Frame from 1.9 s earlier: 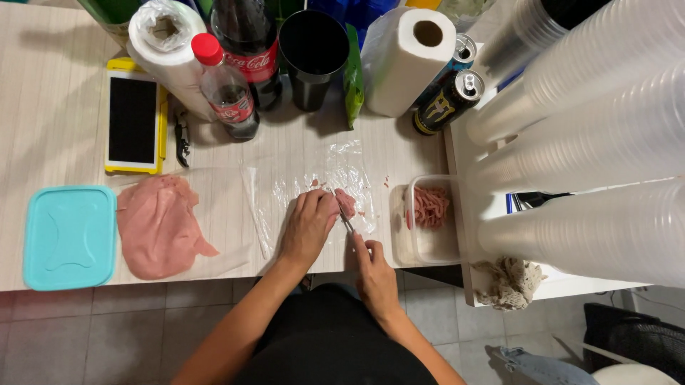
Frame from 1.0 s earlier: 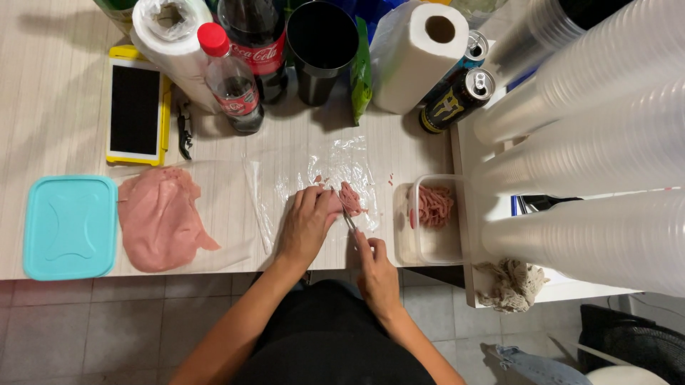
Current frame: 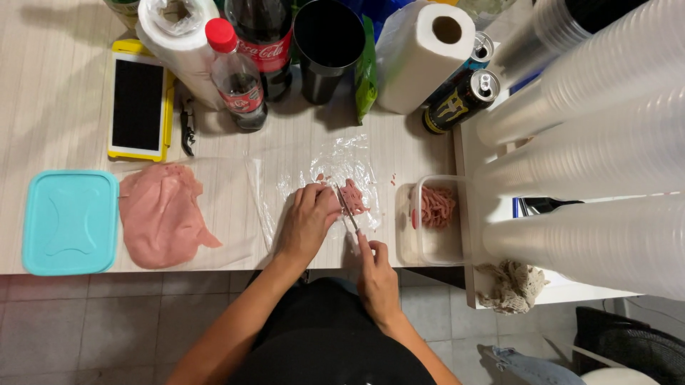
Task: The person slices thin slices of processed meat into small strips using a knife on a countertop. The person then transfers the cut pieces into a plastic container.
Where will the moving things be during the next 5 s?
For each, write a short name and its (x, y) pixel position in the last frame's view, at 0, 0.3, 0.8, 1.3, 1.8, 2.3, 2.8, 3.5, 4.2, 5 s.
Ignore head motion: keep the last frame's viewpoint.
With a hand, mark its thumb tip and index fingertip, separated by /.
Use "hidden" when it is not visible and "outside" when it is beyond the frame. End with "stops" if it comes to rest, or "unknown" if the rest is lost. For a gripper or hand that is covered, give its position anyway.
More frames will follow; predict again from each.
small knife with purple handle: (355, 227) (350, 229) (352, 231) (347, 227) (352, 234) (344, 228) (345, 229) (345, 230) (355, 236) (362, 171)
left hand: (337, 217)/(330, 193) (333, 214)/(328, 201) (333, 213)/(328, 200) (331, 216)/(329, 204) (331, 216)/(329, 200) (325, 215)/(325, 204) (327, 213)/(326, 203) (321, 214)/(321, 212) (323, 212)/(323, 211) (315, 232)/(308, 198)
right hand: (375, 270)/(361, 234) (371, 274)/(355, 233) (373, 272)/(357, 236) (368, 276)/(352, 232) (371, 276)/(356, 239) (364, 272)/(348, 232) (362, 266)/(349, 236) (366, 271)/(349, 236) (377, 271)/(359, 240) (336, 201)/(363, 174)

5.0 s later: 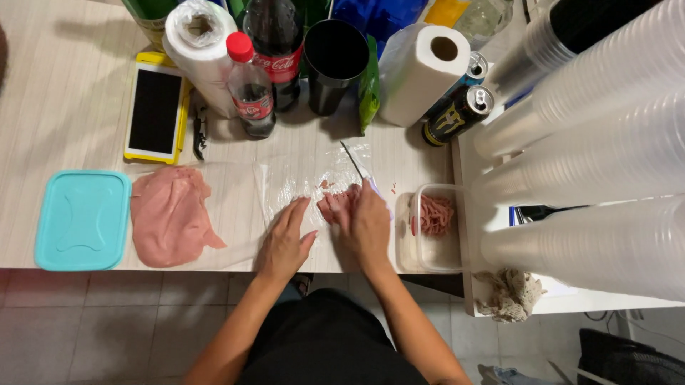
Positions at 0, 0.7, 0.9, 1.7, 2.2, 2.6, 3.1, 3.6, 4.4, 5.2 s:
small knife with purple handle: (362, 178) (367, 177) (371, 180) (371, 180) (371, 180) (371, 180) (371, 186) (366, 189) (354, 195) (354, 195)
small portion of ham strips: (337, 206) (356, 198) (406, 200) (432, 209) (434, 211) (430, 210) (438, 213) stops
large pink ham slices: (171, 216) (171, 216) (171, 216) (171, 216) (171, 216) (171, 216) (171, 216) (171, 216) (162, 213) (159, 208)
left hand: (315, 233)/(310, 200) (316, 237)/(307, 200) (315, 237)/(307, 204) (320, 233)/(318, 206) (320, 231)/(318, 208) (316, 233)/(316, 208) (314, 242)/(319, 208) (284, 228)/(276, 207) (168, 205)/(142, 205) (165, 225)/(141, 202)
right hand: (336, 205)/(362, 180) (351, 201)/(354, 189) (400, 200)/(398, 185) (429, 213)/(440, 201) (452, 205)/(452, 201) (447, 202)/(457, 200) (372, 208)/(376, 188) (370, 210)/(372, 189) (199, 216)/(201, 205) (162, 200)/(153, 200)

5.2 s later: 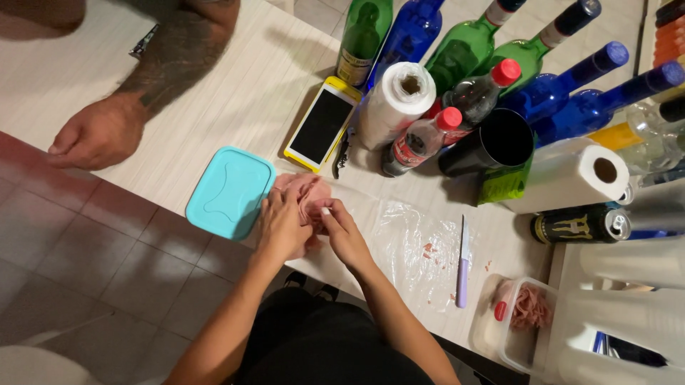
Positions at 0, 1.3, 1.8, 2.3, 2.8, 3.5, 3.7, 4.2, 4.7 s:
large pink ham slices: (302, 209) (295, 207) (293, 209) (288, 213) (283, 210) (262, 213) (247, 211) (286, 218) (424, 276)
left hand: (308, 228)/(296, 201) (323, 230)/(305, 204) (314, 198)/(305, 197) (320, 196)/(316, 196) (312, 187)/(310, 192) (261, 201)/(254, 204) (233, 195)/(229, 193) (284, 210)/(283, 203) (455, 277)/(450, 274)
right hand: (323, 209)/(311, 205) (330, 211)/(329, 193) (334, 201)/(330, 189) (333, 246)/(324, 214) (331, 250)/(332, 220) (333, 250)/(336, 219) (332, 248)/(337, 219) (377, 241)/(376, 226) (487, 262)/(435, 255)

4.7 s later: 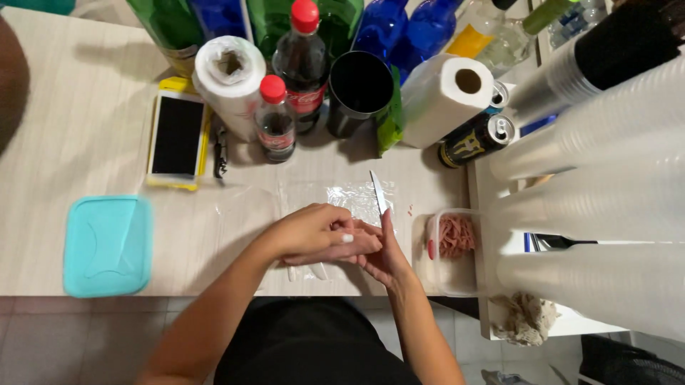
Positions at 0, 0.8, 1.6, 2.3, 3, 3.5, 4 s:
small knife with purple handle: (382, 209) (382, 209) (383, 213) (395, 220) (382, 272) stops
large pink ham slices: (337, 246) (342, 245) (329, 231) (337, 231) stops
left hand: (349, 241)/(346, 239) (328, 285)/(343, 209) (362, 251)/(362, 241) (370, 241)/(371, 230) (368, 239)/(379, 229) (371, 244)/(376, 232) (370, 245)/(376, 230)
right hand: (389, 209)/(345, 220) (350, 232)/(345, 218) (365, 226)/(382, 221) (395, 237)/(402, 221) (385, 322)/(389, 277) stops

